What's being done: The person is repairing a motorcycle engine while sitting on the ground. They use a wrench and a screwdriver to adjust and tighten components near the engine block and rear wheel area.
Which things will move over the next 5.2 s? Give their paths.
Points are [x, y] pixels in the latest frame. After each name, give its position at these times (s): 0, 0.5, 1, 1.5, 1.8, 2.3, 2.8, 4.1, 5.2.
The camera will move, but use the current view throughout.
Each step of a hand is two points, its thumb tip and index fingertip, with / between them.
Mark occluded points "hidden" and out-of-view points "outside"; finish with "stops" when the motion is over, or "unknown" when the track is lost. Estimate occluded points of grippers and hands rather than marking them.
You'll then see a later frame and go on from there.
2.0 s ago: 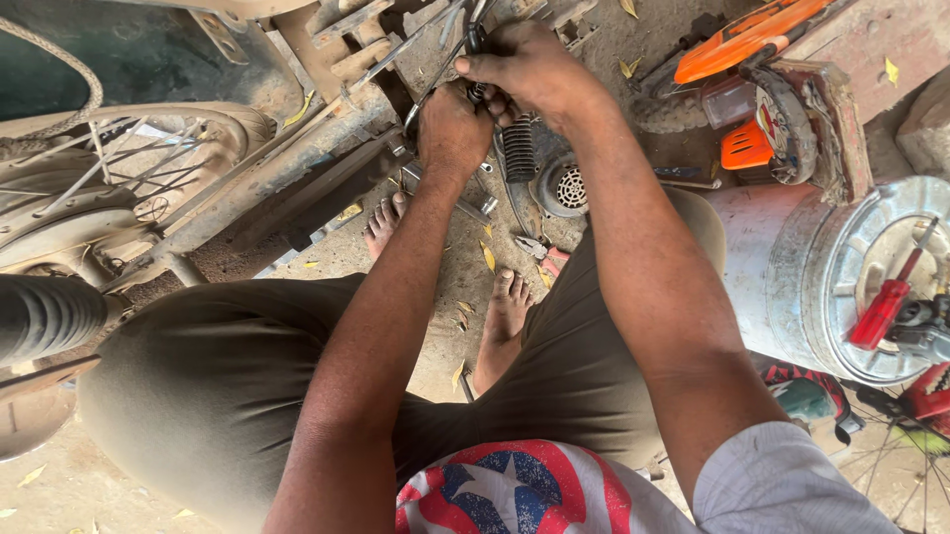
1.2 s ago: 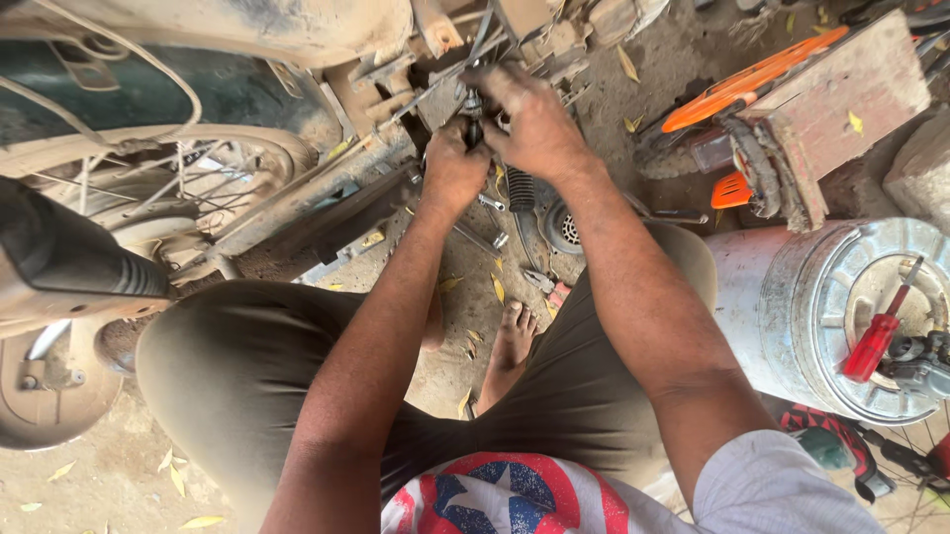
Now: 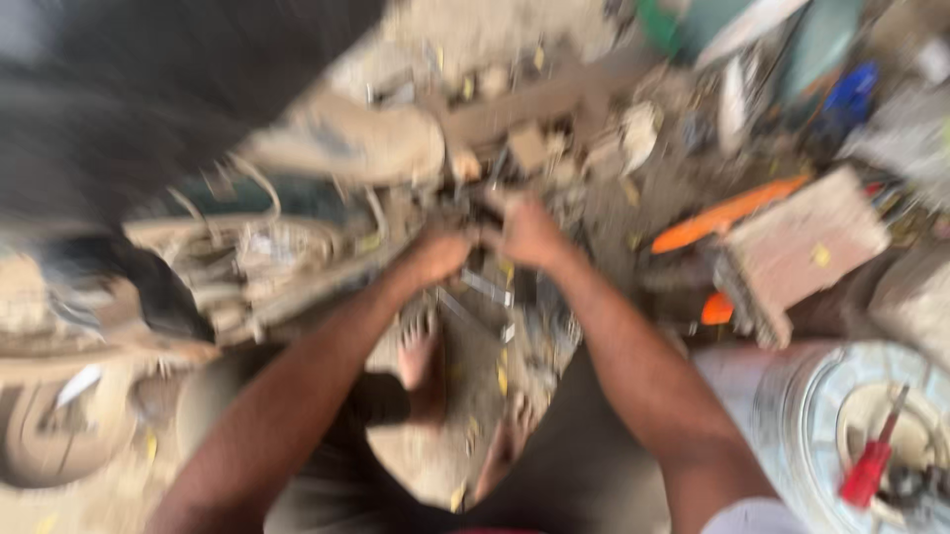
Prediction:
spark plug with black cap and lead: [482, 220] [484, 224] [487, 227] [490, 221] [503, 221] [514, 229] [520, 229] [544, 237] [540, 236]
left hand: [482, 228]/[487, 231] [490, 244]/[489, 256] [498, 252]/[495, 259] [501, 247]/[493, 253] [492, 243]/[479, 235] [513, 208]/[512, 215] [509, 191]/[513, 194] [541, 231]/[531, 231] [533, 235]/[530, 234]
right hand: [477, 232]/[482, 195] [499, 237]/[491, 234] [488, 226]/[488, 229] [482, 214]/[482, 215] [498, 233]/[498, 230] [510, 241]/[511, 230] [513, 242]/[516, 220] [538, 250]/[556, 235] [539, 251]/[554, 238]

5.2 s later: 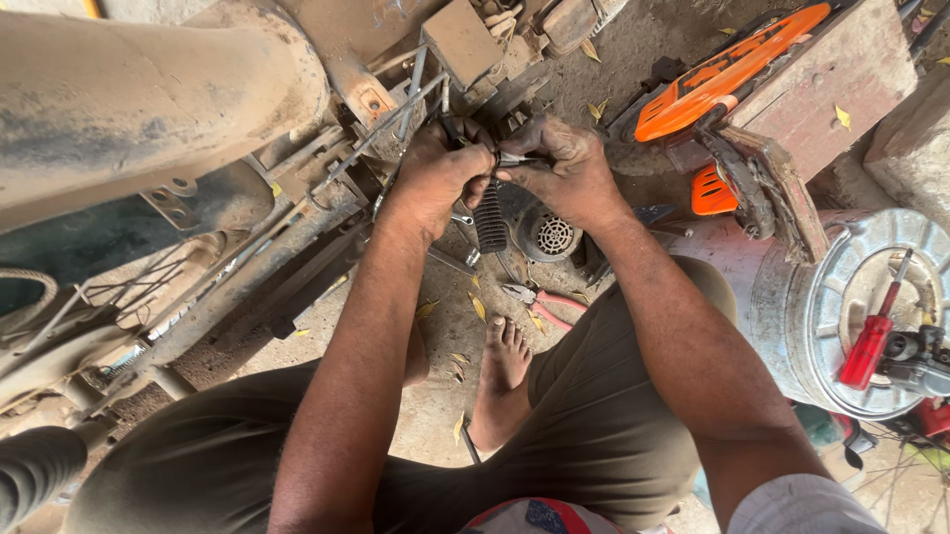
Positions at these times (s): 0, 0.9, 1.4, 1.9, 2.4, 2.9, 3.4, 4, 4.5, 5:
spark plug with black cap and lead: [497, 156] [496, 154] [499, 152] [495, 152] [477, 147] [466, 151] [451, 140] hidden hidden [440, 160]
left hand: [487, 157]/[484, 155] [488, 156]/[485, 152] [480, 125]/[476, 148] [466, 117]/[467, 156] [463, 106]/[465, 132] [475, 128]/[473, 127] [494, 137]/[481, 125] [496, 176]/[474, 136] [686, 155]/[674, 122] [434, 344]/[423, 287]
right hand: [499, 177]/[515, 155] [500, 172]/[515, 150] [504, 167]/[517, 149] [503, 173]/[521, 151] [487, 174]/[505, 141] [485, 158]/[507, 134] [481, 132]/[505, 111] [554, 196]/[569, 145] [767, 231]/[747, 178] [544, 259]/[565, 232]

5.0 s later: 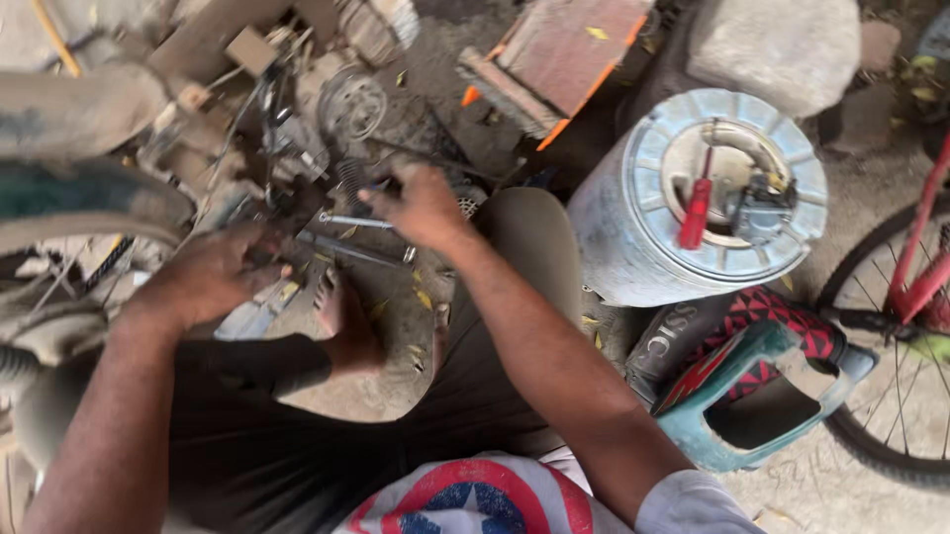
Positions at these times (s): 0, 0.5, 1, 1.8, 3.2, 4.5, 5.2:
throttle cable with metal slide and needle: hidden [232, 172] [232, 172] [232, 172] [232, 172] hidden [260, 178]
long T-handle socket wrench: [423, 154] [423, 154] [423, 154] [423, 154] [432, 130] hidden [408, 107]
left hand: [283, 278]/[279, 241] [278, 208]/[266, 180] [231, 253]/[230, 208] [243, 244]/[242, 207] [250, 232]/[256, 218] [111, 154]/[196, 160] [285, 199]/[262, 181]
right hand: [357, 194]/[380, 175] [413, 195]/[433, 187] [411, 125]/[418, 123] [401, 89]/[414, 82] [412, 143]/[438, 167] [401, 130]/[413, 135] [391, 90]/[406, 122]

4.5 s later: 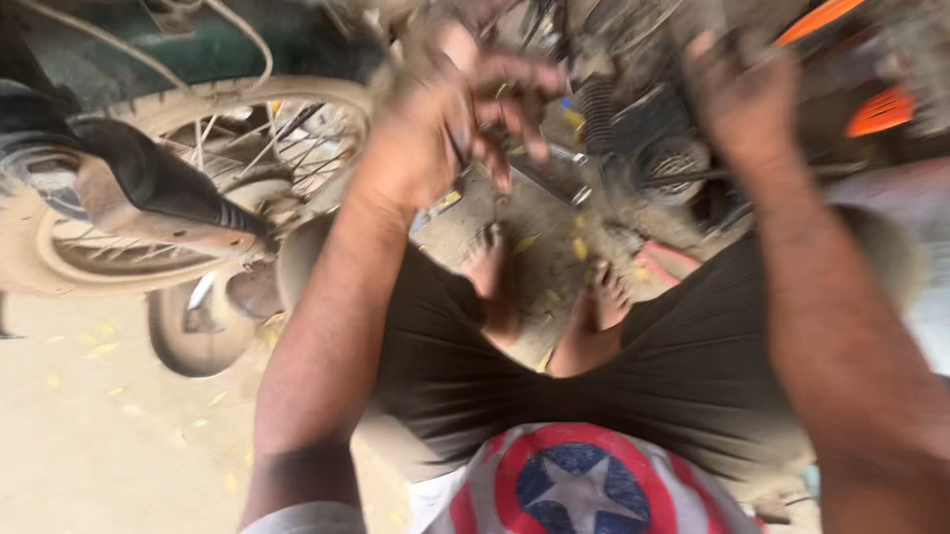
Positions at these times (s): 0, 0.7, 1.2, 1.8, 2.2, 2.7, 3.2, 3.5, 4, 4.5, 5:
throttle cable with metal slide and needle: hidden [506, 82] [526, 137] [531, 151] [525, 97] [496, 98] stops
long T-handle socket wrench: hidden [739, 38] [770, 54] [774, 56] [774, 48] [740, 58] [705, 49] [741, 38] [790, 32] [782, 84] [658, 145]
left hand: [475, 54]/[516, 67] [527, 116]/[503, 84] [549, 98]/[550, 94] [539, 86]/[545, 99] [528, 129]/[522, 104] [563, 161]/[548, 122] [563, 203]/[557, 168] [563, 206]/[566, 170] [566, 208]/[565, 171] [475, 47]/[468, 34] [518, 107]/[503, 70]
right hand: [696, 62]/[705, 72] [749, 11]/[725, 58] [781, 26]/[752, 81] [786, 27]/[755, 87] [782, 29]/[754, 84] [739, 46]/[733, 101] [703, 58]/[722, 96] [729, 48]/[724, 92] [773, 39]/[754, 73] [764, 36]/[765, 81] [641, 77]/[641, 101]

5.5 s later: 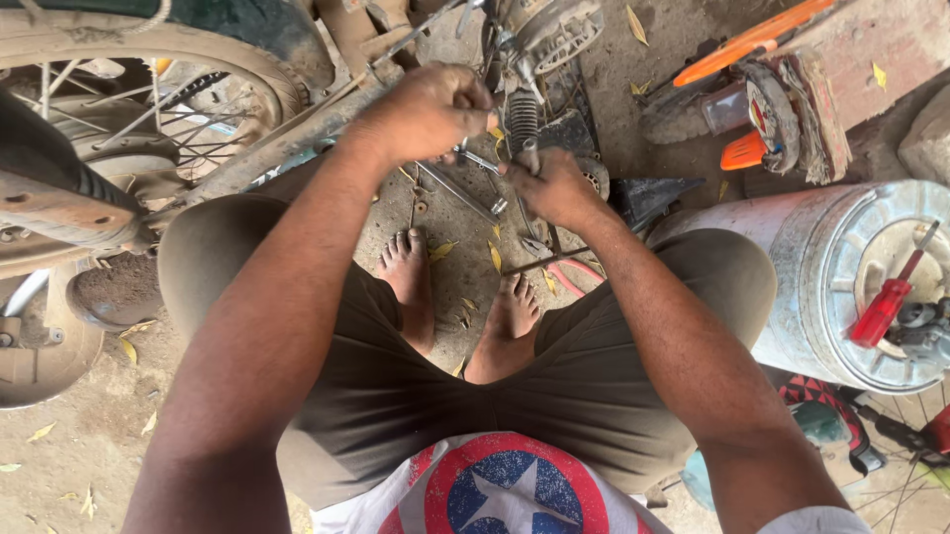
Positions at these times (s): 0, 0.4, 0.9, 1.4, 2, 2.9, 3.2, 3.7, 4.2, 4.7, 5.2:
long T-handle socket wrench: [540, 200] [547, 226] [552, 222] [543, 217] stops
left hand: [485, 128]/[477, 115] [490, 117]/[470, 106] [400, 88]/[413, 74] [440, 105]/[438, 72] [490, 125]/[486, 99] [479, 149]/[481, 124] [469, 142]/[471, 115] [502, 160]/[502, 132] [485, 161]/[477, 132] [495, 187]/[484, 155] [437, 14]/outside
right hand: [501, 168]/[520, 193] [507, 211]/[531, 203] [523, 217]/[544, 203] [581, 103]/[585, 101] [526, 148]/[551, 143] [876, 105]/[782, 100] [927, 125]/[855, 98] [927, 165]/[839, 148] [625, 157]/[642, 156] [625, 140]/[636, 133] [638, 152]/[643, 134]

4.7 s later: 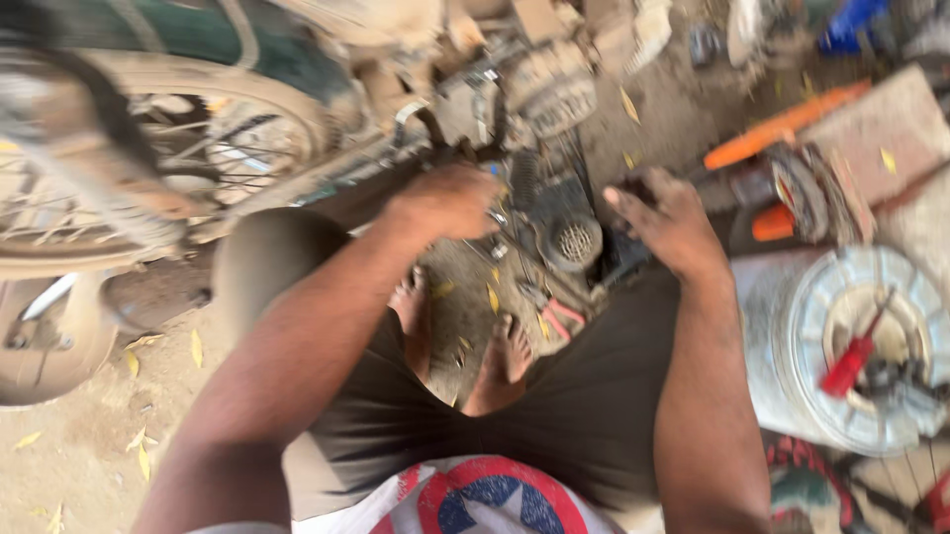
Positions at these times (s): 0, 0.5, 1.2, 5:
left hand: [494, 229]/[487, 202] [455, 80]/[433, 34] [185, 156]/[103, 149] [213, 186]/[122, 178]
right hand: [609, 196]/[620, 191] [621, 208]/[627, 194] [651, 222]/[654, 209] [520, 256]/[531, 257]

